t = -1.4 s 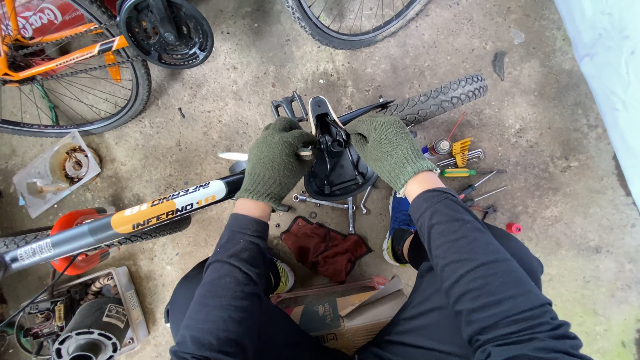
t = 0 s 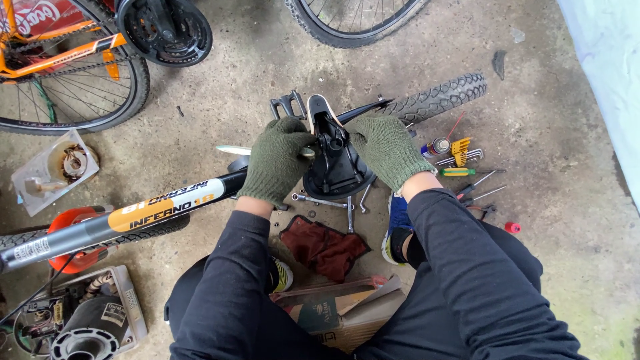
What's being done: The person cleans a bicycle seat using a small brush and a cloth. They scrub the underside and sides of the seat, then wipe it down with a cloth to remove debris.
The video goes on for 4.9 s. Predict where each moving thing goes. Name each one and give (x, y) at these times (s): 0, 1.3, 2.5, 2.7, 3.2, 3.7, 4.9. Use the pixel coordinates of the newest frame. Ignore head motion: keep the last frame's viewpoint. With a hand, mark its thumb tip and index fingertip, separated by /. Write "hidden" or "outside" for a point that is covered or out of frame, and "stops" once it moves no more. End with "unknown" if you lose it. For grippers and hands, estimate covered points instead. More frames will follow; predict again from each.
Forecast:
right hand: (342, 137)/(350, 138) (340, 137)/(352, 135) (356, 139)/(352, 132) (356, 139)/(351, 131) (357, 138)/(349, 130) (354, 137)/(351, 131) (335, 140)/(353, 128)

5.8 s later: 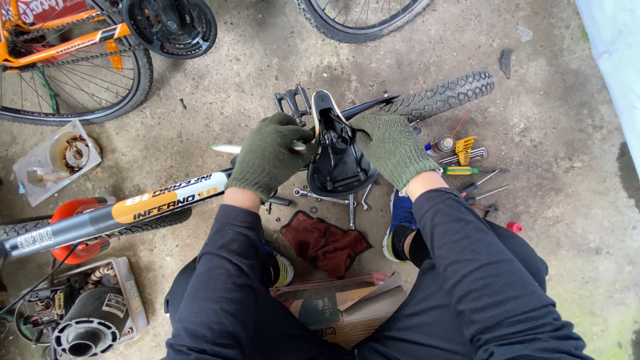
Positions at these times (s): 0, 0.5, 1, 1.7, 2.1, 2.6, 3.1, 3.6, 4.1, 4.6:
black and white bicycle seat: (337, 152) (336, 152) (336, 153) (335, 154) (335, 153) (335, 153) (335, 153) (340, 154) (325, 144) (294, 138)
small white toothbrush: (233, 149) (243, 149) (243, 146) (243, 145) (242, 145) (242, 143) (239, 155) (242, 156) (280, 130) hidden
left hand: (313, 148)/(312, 138) (319, 148)/(322, 137) (316, 150)/(317, 139) (319, 145)/(320, 140) (319, 151)/(320, 137) (321, 149)/(319, 139) (318, 149)/(318, 137) (326, 148)/(319, 141) (306, 128)/(299, 92) (271, 111)/(286, 76)
right hand: (351, 126)/(360, 117) (347, 139)/(356, 136) (359, 134)/(357, 129) (358, 135)/(356, 131) (359, 135)/(355, 128) (343, 140)/(354, 124) (346, 132)/(358, 122) (365, 156)/(364, 139) (374, 149)/(361, 114) (329, 158)/(338, 97)

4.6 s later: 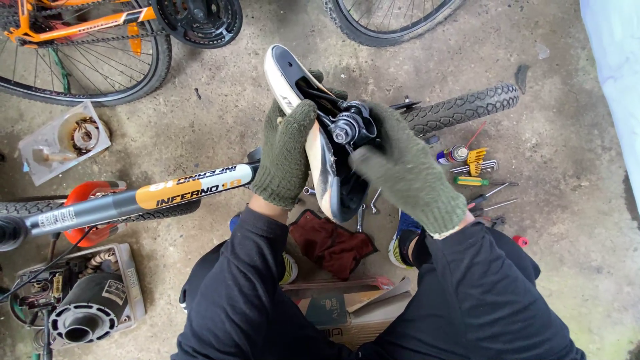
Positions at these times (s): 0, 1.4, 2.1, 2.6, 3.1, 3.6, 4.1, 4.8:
black and white bicycle seat: (322, 138) (317, 144) (316, 149) (310, 146) (312, 143) (314, 144) (330, 122) (325, 156)
left hand: (308, 109)/(320, 77) (287, 125)/(320, 106) (287, 131)/(319, 96) (285, 123)/(326, 103) (292, 130)/(308, 102) (306, 143)/(299, 122) (315, 145)/(318, 97) (295, 123)/(312, 94)
right hand: (353, 161)/(366, 102) (322, 166)/(349, 120) (312, 182)/(345, 125) (319, 175)/(336, 120) (336, 168)/(344, 121) (323, 172)/(343, 122) (333, 154)/(366, 113) (376, 148)/(376, 111)

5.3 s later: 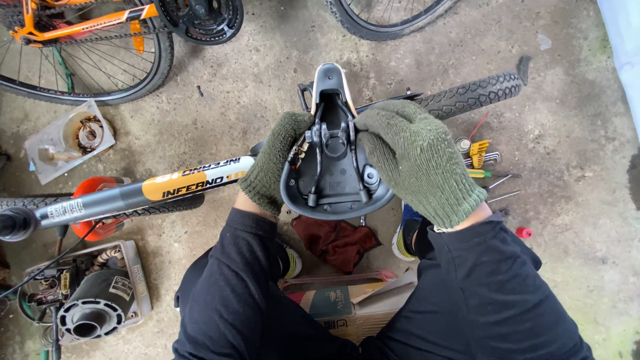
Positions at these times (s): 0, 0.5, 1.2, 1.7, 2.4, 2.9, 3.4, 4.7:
black and white bicycle seat: (335, 152) (345, 141) (345, 136) stops
small white toothbrush: (298, 151) (281, 134) (284, 147) stops
left hand: (308, 107)/(325, 85) (318, 127)/(322, 108) (319, 135)/(319, 115) (319, 131)/(321, 113) (318, 134)/(320, 113) (315, 137)/(315, 105) (324, 139)/(320, 102) (317, 135)/(304, 94)
right hand: (368, 140)/(361, 123) (379, 124)/(373, 105) (379, 125)/(374, 108) (380, 124)/(375, 104) (382, 122)/(376, 103) stops

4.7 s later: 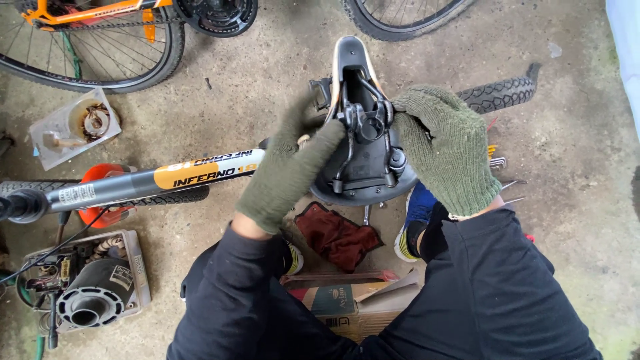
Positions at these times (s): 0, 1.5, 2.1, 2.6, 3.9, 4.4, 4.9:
black and white bicycle seat: (361, 130) (376, 146) (383, 244) (372, 241) (355, 237) stops
small white toothbrush: (303, 142) hidden (339, 267) (339, 240) (313, 244) stops
left hand: (336, 130)/(322, 89) (340, 135)/(348, 105) (368, 255)/(366, 221) (364, 235)/(366, 216) (344, 235)/(340, 215) (341, 235)/(343, 210) (340, 231)/(339, 215)
right hand: (402, 122)/(397, 101) (415, 136)/(412, 112) (415, 236)/(410, 216) (398, 233)/(399, 216) (385, 232)/(377, 207) stops

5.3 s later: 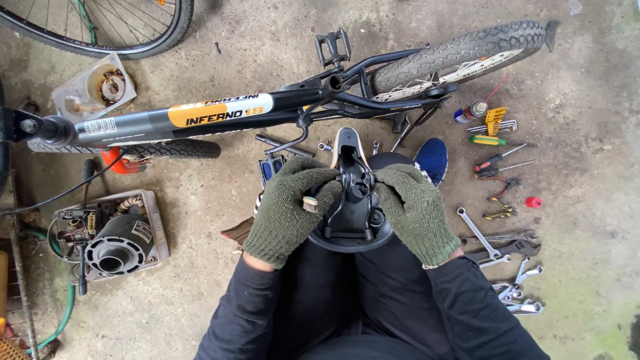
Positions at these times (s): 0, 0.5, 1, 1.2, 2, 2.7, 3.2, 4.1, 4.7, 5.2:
black and white bicycle seat: (351, 197) (352, 196) (352, 198) (351, 201) (352, 204) (354, 208) (357, 211) (353, 208) stops
small white toothbrush: (310, 204) (315, 205) (315, 192) (338, 188) (338, 189) (340, 195) stops
left hand: (336, 191)/(335, 178) (335, 192)/(338, 172) (344, 188)/(342, 155) (371, 204)/(373, 165) (369, 199)/(365, 166) (369, 203)/(365, 172) (370, 208)/(369, 174) (369, 204)/(366, 168) stops
right hand: (381, 193)/(376, 176) (353, 187)/(376, 168) (380, 190)/(375, 174) (378, 191)/(376, 174) (375, 202)/(381, 174) (384, 204)/(372, 194) (381, 191)/(374, 166) (374, 197)/(372, 169) (372, 192)/(371, 172) (370, 188)/(371, 172)

